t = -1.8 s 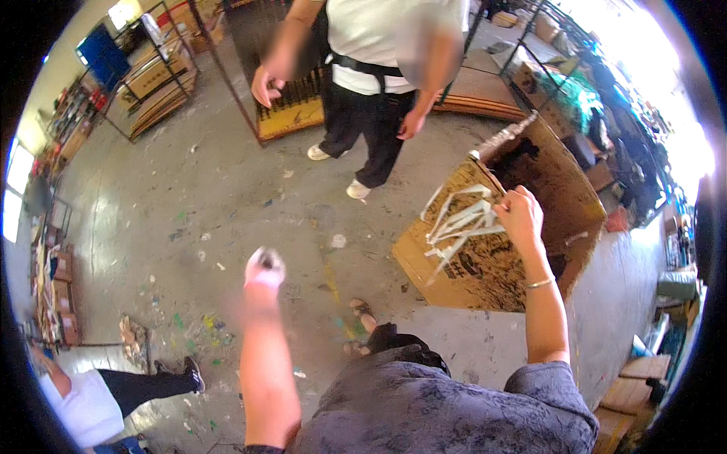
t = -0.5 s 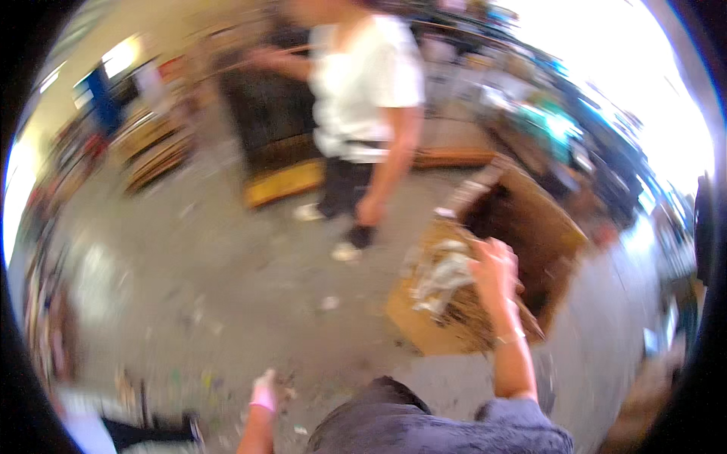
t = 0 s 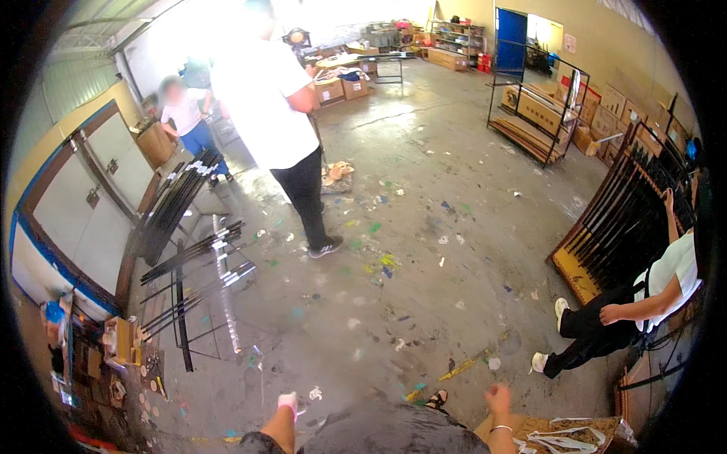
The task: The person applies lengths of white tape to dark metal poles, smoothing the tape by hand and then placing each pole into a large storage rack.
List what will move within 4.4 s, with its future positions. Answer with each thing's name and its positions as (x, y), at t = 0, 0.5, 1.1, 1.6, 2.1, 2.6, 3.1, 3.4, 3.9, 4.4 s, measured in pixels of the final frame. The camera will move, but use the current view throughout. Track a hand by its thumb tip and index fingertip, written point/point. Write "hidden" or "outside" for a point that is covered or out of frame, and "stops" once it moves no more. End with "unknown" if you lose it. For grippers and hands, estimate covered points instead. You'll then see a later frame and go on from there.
left hand: (299, 392)/(303, 397) (323, 407)/(323, 412) (363, 384)/(359, 385) (354, 386)/(352, 388) (352, 392)/(348, 395) (357, 387)/(353, 388) (358, 387)/(351, 389) (356, 390)/(348, 392) (361, 384)/(357, 388) (362, 386)/(358, 391)
right hand: (488, 398)/(494, 392) (482, 420)/(482, 421) (490, 408)/(490, 410) (488, 402)/(487, 404) (483, 397)/(482, 399) (482, 403)/(481, 404) stops

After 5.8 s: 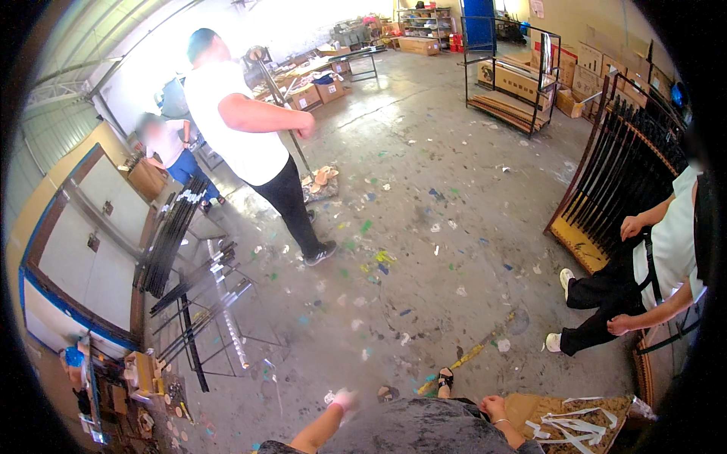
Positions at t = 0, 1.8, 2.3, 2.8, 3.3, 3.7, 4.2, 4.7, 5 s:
right hand: (482, 400)/(482, 400) (479, 395)/(479, 395) (480, 397)/(480, 397) (483, 401)/(483, 401) (482, 399)/(483, 398) (483, 395)/(483, 395) stops

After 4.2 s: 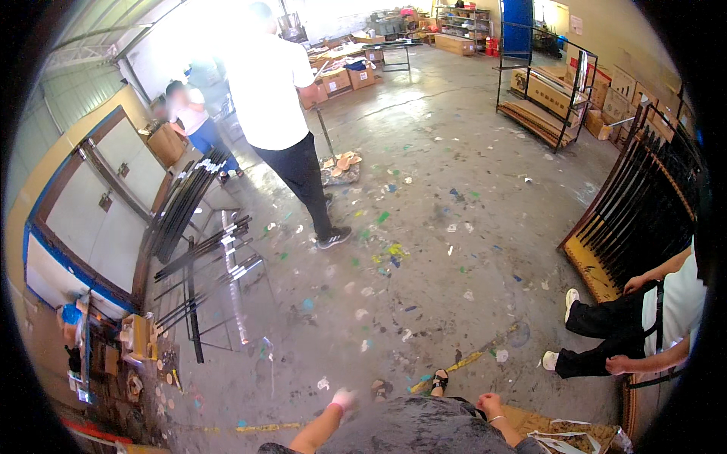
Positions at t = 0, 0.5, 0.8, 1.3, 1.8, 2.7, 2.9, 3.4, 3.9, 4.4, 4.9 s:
dark metal pole: hidden hidden hidden (316, 94) (316, 94) (405, 82) (435, 97) (474, 108) (484, 151) (461, 167) (448, 164)
strip of white tape: hidden hidden hidden hidden hidden (360, 130) (376, 139) (434, 157) (456, 217) (449, 239) (439, 240)
left hand: (356, 392)/(353, 393) (355, 392)/(352, 394) (356, 393)/(354, 395) (356, 382)/(354, 377) (373, 349)/(371, 345) (346, 154)/(330, 150) (371, 160)/(361, 161) (424, 178)/(424, 179) (444, 252)/(445, 240) (452, 282)/(457, 270) (456, 277)/(450, 267)
right hand: (479, 397)/(479, 398) (477, 392)/(477, 393) (478, 397)/(478, 397) (478, 396)/(478, 395) (480, 391)/(480, 391) (490, 405)/(487, 408) (488, 414)/(485, 418) (500, 316)/(503, 313) (463, 249)/(462, 240) (475, 269)/(480, 267) (455, 265)/(463, 259)

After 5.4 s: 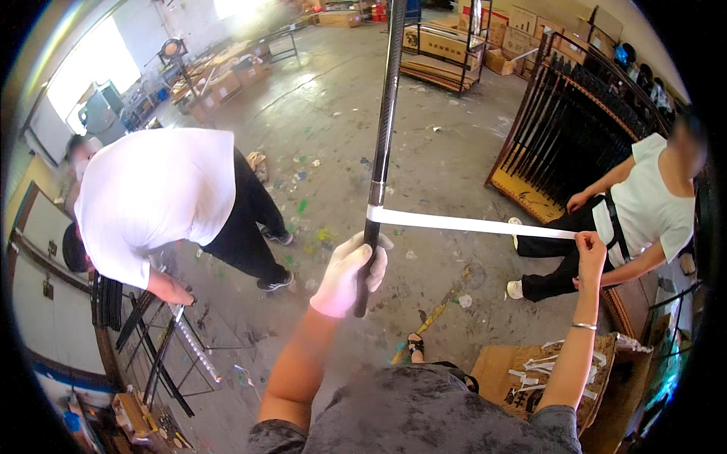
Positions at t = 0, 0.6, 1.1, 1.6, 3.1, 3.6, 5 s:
dark metal pole: (383, 148) (408, 142) (437, 130) (450, 137) (533, 238) (570, 177) hidden
strip of white tape: (471, 225) (504, 232) (522, 246) (537, 258) (568, 372) (568, 372) hidden
left hand: (373, 248)/(380, 248) (401, 236)/(401, 235) (427, 223)/(425, 224) (440, 227)/(444, 226) (535, 228)/(536, 232) (552, 220)/(557, 233) (324, 402)/(325, 403)
right hand: (579, 235)/(579, 239) (613, 269)/(612, 272) (629, 301)/(628, 306) (635, 326)/(633, 329) (591, 393)/(593, 394) (600, 383)/(607, 382) (469, 346)/(472, 345)

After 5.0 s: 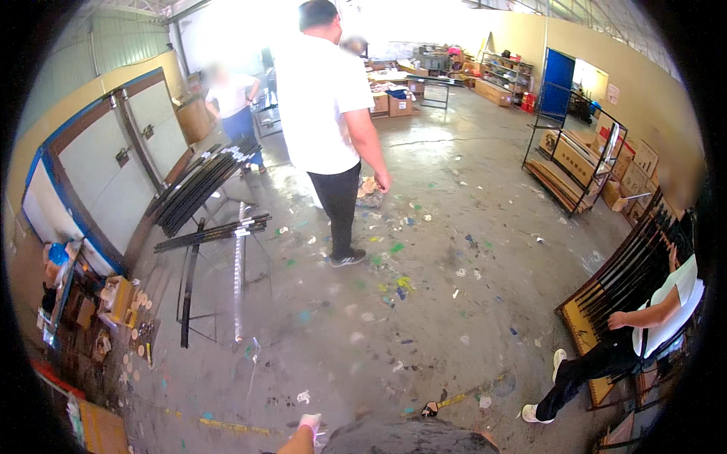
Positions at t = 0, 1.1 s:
left hand: (322, 416)/(321, 418) (340, 410)/(336, 414)

